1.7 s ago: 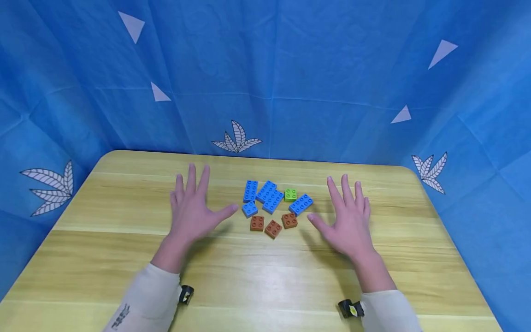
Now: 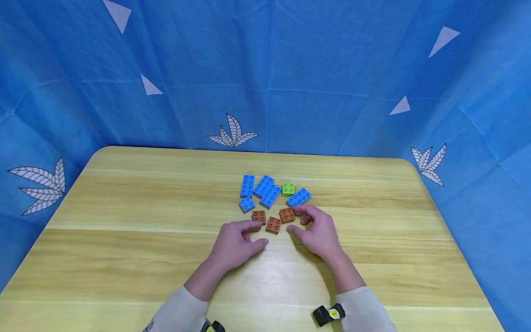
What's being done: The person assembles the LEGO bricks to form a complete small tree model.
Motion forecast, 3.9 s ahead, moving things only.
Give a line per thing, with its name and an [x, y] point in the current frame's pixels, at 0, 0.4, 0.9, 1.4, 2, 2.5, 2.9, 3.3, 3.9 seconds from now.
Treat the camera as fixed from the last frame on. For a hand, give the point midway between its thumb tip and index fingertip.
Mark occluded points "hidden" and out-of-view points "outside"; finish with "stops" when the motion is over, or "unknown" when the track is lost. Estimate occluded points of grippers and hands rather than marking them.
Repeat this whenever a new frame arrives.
brown square brick: [273, 225] [273, 225] [273, 226] [270, 226] [272, 220] [275, 216] [278, 216] stops
brown square brick: [259, 218] [261, 209] [261, 205] [261, 205] [261, 205] hidden hidden hidden hidden
left hand: [267, 232] [268, 225] [273, 223] [273, 224] [274, 219] [277, 215] [280, 215] stops

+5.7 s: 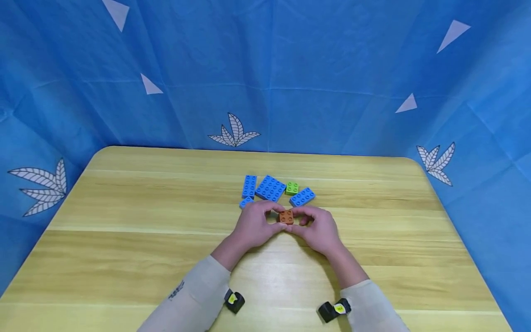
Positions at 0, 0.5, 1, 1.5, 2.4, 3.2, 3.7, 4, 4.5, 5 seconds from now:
brown square brick: hidden hidden [263, 206] [263, 206] [265, 206] [272, 206] [282, 212] [284, 213] stops
left hand: [289, 216] [288, 216] [269, 204] [266, 205] [266, 205] [273, 207] [282, 212] [284, 214] [287, 213] [290, 213]

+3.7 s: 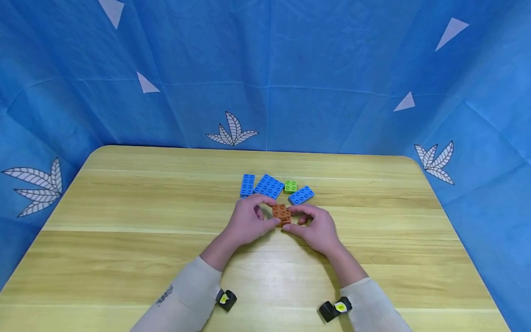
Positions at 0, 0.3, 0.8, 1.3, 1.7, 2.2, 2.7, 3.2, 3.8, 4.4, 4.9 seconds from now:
left hand: [280, 212] [283, 213] [285, 213] [288, 212] [288, 213] [289, 213] [280, 211] [252, 202] [245, 202] [250, 191] [243, 187]

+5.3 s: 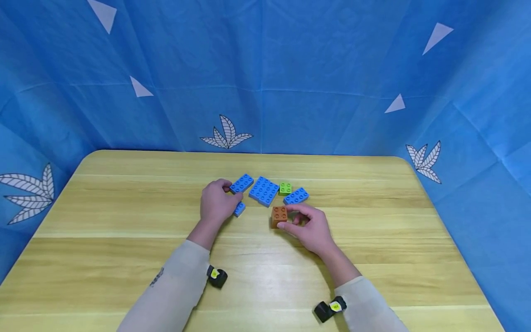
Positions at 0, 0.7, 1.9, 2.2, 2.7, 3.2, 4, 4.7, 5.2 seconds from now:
long blue brick: [241, 184] [244, 182] [264, 206] [265, 208] stops
left hand: [238, 188] [240, 187] [258, 207] [259, 209] [260, 210] [261, 209] [265, 212] stops
right hand: [283, 216] [282, 216] [283, 215] [282, 215] [280, 211] [280, 210] [277, 211] [291, 202] [302, 193]

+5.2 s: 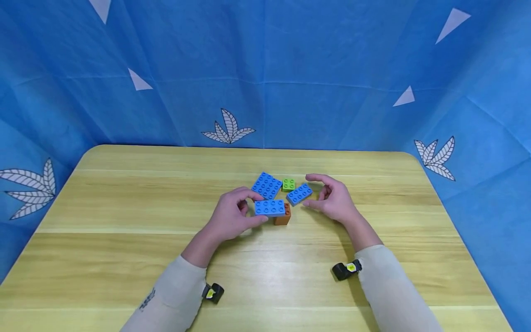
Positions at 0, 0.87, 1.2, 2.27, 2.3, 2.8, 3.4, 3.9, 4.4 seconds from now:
long blue brick: [300, 194] [301, 197] [303, 198] [301, 207] stops
left hand: [267, 208] [268, 209] [268, 209] [287, 208] [288, 208] [294, 206] [293, 207] [293, 206] [283, 200]
right hand: [306, 190] [307, 195] [311, 197] [309, 206] stops

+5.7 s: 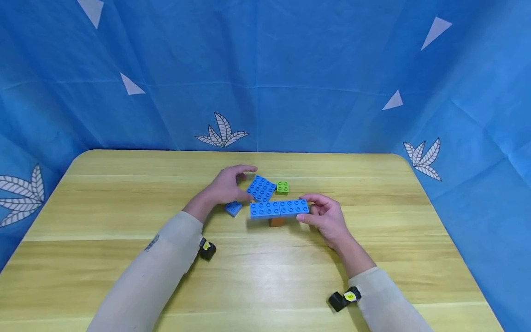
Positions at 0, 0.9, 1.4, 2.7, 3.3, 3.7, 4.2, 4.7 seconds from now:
long blue brick: [256, 186] [248, 188] [248, 190] [253, 183] [269, 192] [274, 199] [273, 202] [272, 204]
left hand: [258, 184] [254, 185] [250, 184] [247, 186] [263, 193] [267, 201] [266, 205] [266, 207]

